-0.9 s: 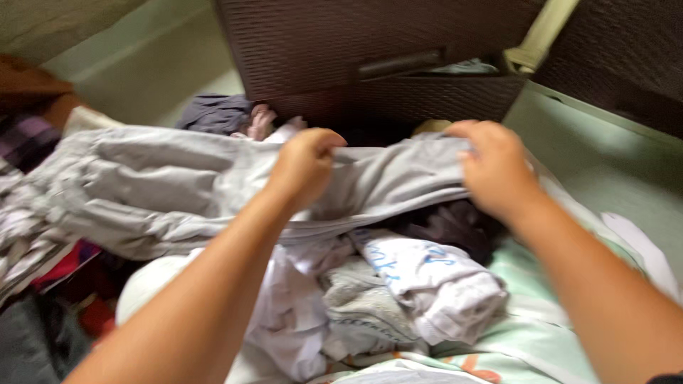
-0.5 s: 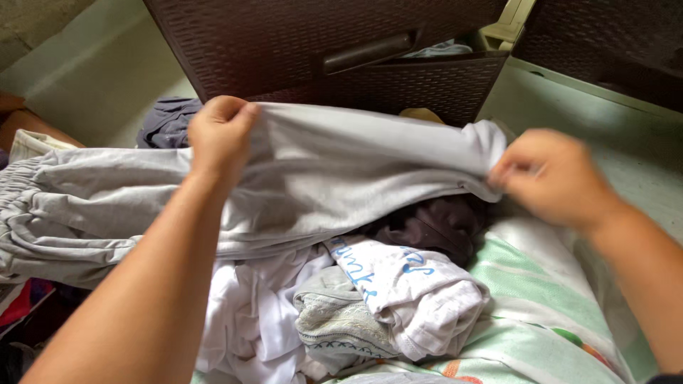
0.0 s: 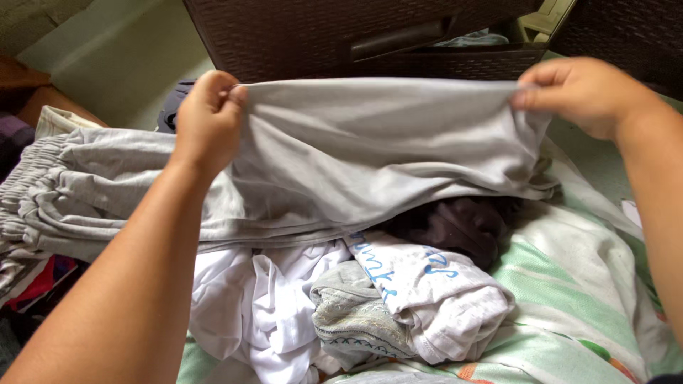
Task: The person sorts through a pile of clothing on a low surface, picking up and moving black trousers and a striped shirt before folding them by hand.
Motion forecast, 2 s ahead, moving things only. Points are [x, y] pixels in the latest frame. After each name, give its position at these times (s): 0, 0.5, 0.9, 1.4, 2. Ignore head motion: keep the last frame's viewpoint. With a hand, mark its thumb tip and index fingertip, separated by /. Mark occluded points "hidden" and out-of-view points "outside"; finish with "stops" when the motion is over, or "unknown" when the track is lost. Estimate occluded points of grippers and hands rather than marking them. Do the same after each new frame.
light gray sweatpants: [277, 179] [269, 175] [251, 166] [296, 195] [284, 186]
left hand: [245, 92]/[241, 93] [318, 223]/[316, 187] [205, 177]/[207, 164] [300, 250]/[289, 180] [347, 237]/[346, 211]
right hand: [514, 105]/[509, 103] [522, 186]/[499, 135] [554, 151]/[536, 131] [547, 140]/[537, 161] [529, 154]/[525, 170]

